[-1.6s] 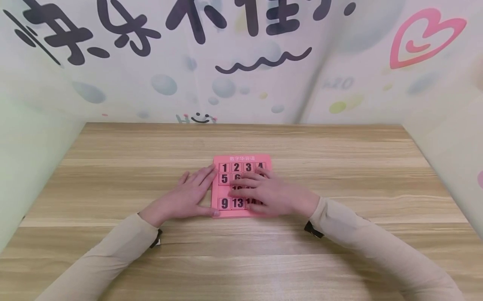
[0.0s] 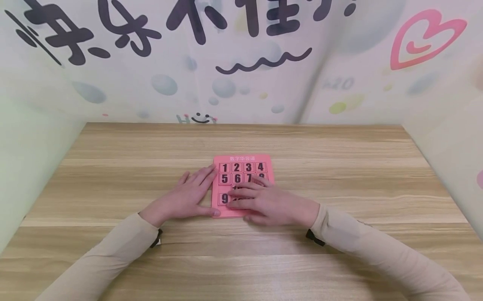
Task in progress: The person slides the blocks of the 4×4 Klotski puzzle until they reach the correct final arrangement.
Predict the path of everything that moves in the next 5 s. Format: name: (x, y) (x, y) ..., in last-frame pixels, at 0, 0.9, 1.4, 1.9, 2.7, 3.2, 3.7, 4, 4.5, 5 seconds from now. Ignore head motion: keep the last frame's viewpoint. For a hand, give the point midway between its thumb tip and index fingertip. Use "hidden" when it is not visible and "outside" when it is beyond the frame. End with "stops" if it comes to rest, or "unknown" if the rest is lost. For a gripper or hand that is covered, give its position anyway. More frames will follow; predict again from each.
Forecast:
pink number 13 tile: (238, 203) (238, 203) (238, 203) (238, 203) (237, 203) (237, 203) (236, 203) (236, 203) (231, 204) (224, 204)
right hand: (235, 211) (234, 203) (237, 202) (245, 209) unknown

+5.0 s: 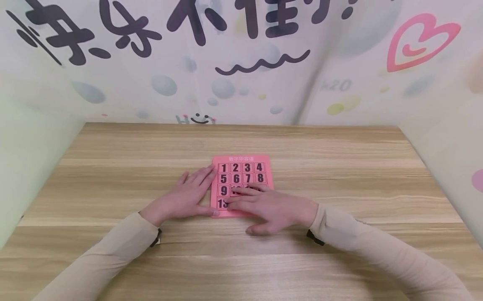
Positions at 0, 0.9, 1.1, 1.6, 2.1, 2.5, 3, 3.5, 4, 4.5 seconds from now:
pink number 14 tile: (250, 203) (250, 203) (250, 203) (250, 203) (245, 203) (239, 203) stops
right hand: (237, 218) (255, 208) (261, 210) (263, 214) (260, 214) (254, 216) (252, 216) (260, 210) (269, 209) (275, 212)

